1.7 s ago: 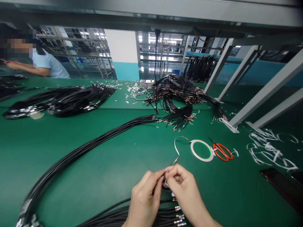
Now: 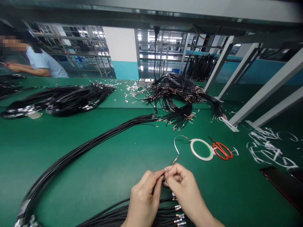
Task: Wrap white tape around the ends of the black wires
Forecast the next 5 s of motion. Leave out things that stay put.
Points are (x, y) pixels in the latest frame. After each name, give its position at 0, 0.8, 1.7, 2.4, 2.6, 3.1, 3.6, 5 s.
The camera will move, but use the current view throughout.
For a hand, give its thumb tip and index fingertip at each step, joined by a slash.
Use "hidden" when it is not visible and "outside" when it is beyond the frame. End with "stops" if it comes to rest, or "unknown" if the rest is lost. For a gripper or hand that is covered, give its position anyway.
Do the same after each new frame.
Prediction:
single black wire: (154, 185) (157, 181) (155, 177) (155, 177) (156, 178) (155, 177) stops
left hand: (161, 181)/(167, 173) (165, 175)/(164, 173) (163, 173)/(160, 169) (162, 172)/(160, 175) (162, 171)/(160, 175) (161, 170)/(160, 179) (161, 167)/(162, 172) (161, 169)/(159, 177)
right hand: (165, 174)/(169, 180) (164, 173)/(166, 179) (163, 173)/(162, 179) (165, 171)/(164, 178) (164, 171)/(163, 178) (164, 171)/(162, 178) (165, 173)/(164, 179) (164, 170)/(161, 176)

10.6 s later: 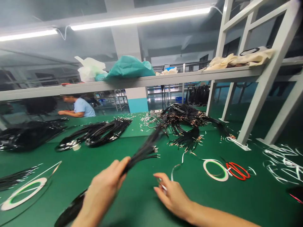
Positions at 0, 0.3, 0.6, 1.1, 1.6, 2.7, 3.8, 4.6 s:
bundle of black wires: (80, 203) outside (82, 205) (82, 209) (75, 212) (82, 217) (82, 217) (87, 215)
single black wire: hidden hidden hidden hidden hidden (168, 211) (149, 213) outside
white tape strip: (174, 169) (202, 174) (202, 174) (201, 172) (201, 168) (200, 174) (190, 170) (188, 176)
left hand: (123, 173)/(128, 159) outside/(152, 215) (124, 168)/(122, 158) (138, 182)/(140, 181) (121, 193)/(121, 193) outside/(163, 207) (176, 199)/(180, 206) (170, 195)/(171, 193)
right hand: (158, 188)/(154, 177) (210, 183)/(209, 173) (205, 183)/(204, 172) (204, 181)/(203, 171) (202, 187)/(200, 175) (199, 203)/(195, 184) (188, 182)/(193, 173) (184, 192)/(189, 180)

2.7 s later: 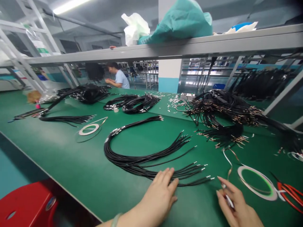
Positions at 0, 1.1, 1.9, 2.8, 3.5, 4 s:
single black wire: (182, 185) (165, 178) (157, 187) (163, 185) stops
white tape strip: (229, 172) (220, 163) (214, 168) (212, 167) (212, 168) (209, 171)
left hand: (176, 198)/(179, 180) (194, 180)/(196, 187) (188, 174)/(189, 173) (204, 180)/(201, 180) (207, 182)/(194, 176) (207, 186)/(194, 179)
right hand: (218, 196)/(219, 178) (215, 174)/(221, 167) (206, 180)/(212, 172) (208, 179)/(213, 168) (209, 182)/(201, 172) (207, 187)/(200, 170)

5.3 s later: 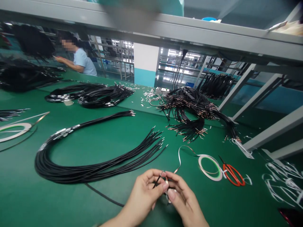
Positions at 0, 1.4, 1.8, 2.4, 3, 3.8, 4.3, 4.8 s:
single black wire: (121, 205) (116, 209) (117, 211) (116, 210) (122, 206) (120, 216) (120, 210) (126, 207)
white tape strip: (175, 172) (171, 174) (171, 174) (170, 175) (178, 170) (176, 179) (174, 172) (174, 173)
left hand: (168, 183)/(166, 176) (166, 179)/(164, 185) (164, 180)/(162, 185) (162, 177)/(161, 177) (165, 179)/(167, 173) (164, 182)/(165, 175) (164, 180)/(164, 177) (164, 185)/(163, 179)
right hand: (173, 188)/(167, 173) (168, 193)/(165, 179) unknown

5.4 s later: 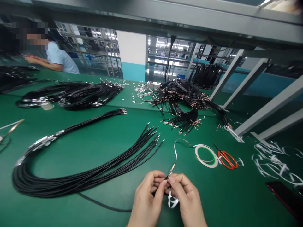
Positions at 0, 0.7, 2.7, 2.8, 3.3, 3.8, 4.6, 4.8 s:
single black wire: (125, 211) (125, 213) (115, 212) (112, 212) (101, 206) (124, 211) stops

